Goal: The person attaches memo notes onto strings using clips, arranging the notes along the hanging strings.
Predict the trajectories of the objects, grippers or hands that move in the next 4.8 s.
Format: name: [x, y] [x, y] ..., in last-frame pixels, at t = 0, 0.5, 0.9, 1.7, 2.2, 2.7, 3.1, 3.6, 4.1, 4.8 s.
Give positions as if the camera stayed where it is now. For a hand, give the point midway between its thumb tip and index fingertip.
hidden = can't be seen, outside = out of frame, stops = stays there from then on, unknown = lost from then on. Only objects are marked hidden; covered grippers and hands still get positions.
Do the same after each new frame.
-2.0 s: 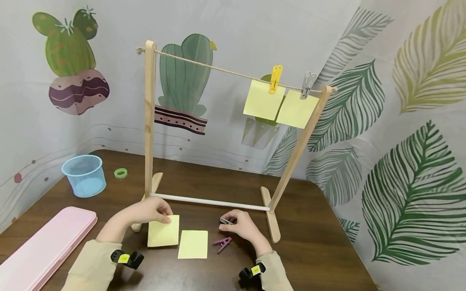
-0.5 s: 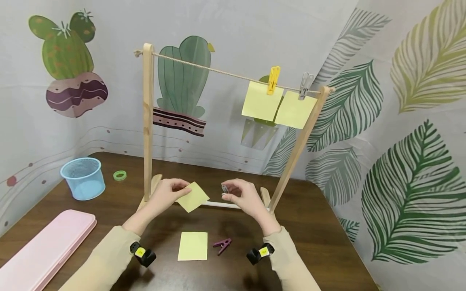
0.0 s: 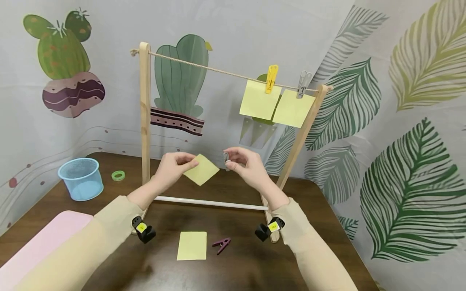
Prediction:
yellow memo note: [201, 170] [209, 131] [217, 109] [225, 95] stops
clear gray clothespin: [226, 160] [226, 123] [240, 82] [238, 63] [236, 70] [233, 74] [233, 76] [233, 74] stops
left hand: [199, 161] [204, 120] [209, 98] [216, 85] [218, 85] [217, 86] [217, 85] [217, 84] [213, 87] [206, 117]
right hand: [226, 158] [226, 119] [241, 73] [241, 50] [237, 56] [233, 59] [233, 61] [233, 58] [236, 56] [240, 76]

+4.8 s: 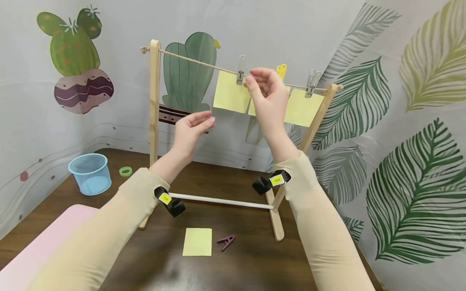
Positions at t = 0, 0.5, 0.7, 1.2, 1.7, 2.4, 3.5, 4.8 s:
purple clothespin: [226, 242] [226, 242] [226, 242] [226, 242] [226, 242] [228, 241] [229, 228] [228, 228]
left hand: [213, 115] [207, 153] [201, 165] [201, 194] [201, 219] [201, 235] [199, 235] [197, 235]
right hand: [250, 74] [240, 141] [239, 161] [235, 193] [227, 212] [223, 243] [221, 234] [220, 235]

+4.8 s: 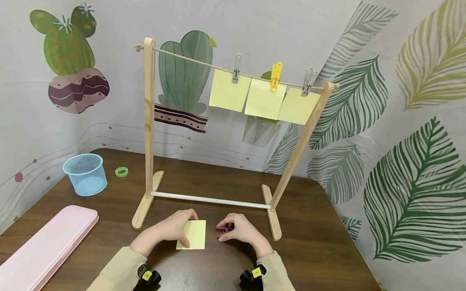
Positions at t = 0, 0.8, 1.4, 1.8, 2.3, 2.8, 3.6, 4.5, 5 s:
yellow memo note: [191, 234] [189, 237] [186, 239] [186, 228] [185, 192] [186, 151] [186, 92] [186, 83] [187, 82]
purple clothespin: [225, 228] [225, 228] [224, 226] [223, 207] [212, 162] [203, 105] [203, 47] [193, 48] [193, 57]
left hand: [194, 235] [194, 231] [191, 232] [191, 222] [188, 187] [187, 148] [181, 86] [180, 76] [181, 75]
right hand: [217, 235] [218, 234] [217, 231] [216, 212] [208, 165] [202, 103] [201, 36] [192, 35] [192, 44]

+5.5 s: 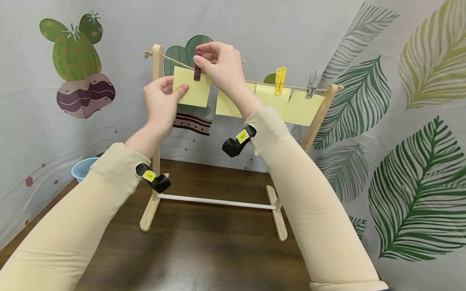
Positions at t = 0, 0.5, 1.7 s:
left hand: [187, 80] [186, 81] [175, 100]
right hand: [196, 52] [196, 49] [221, 72]

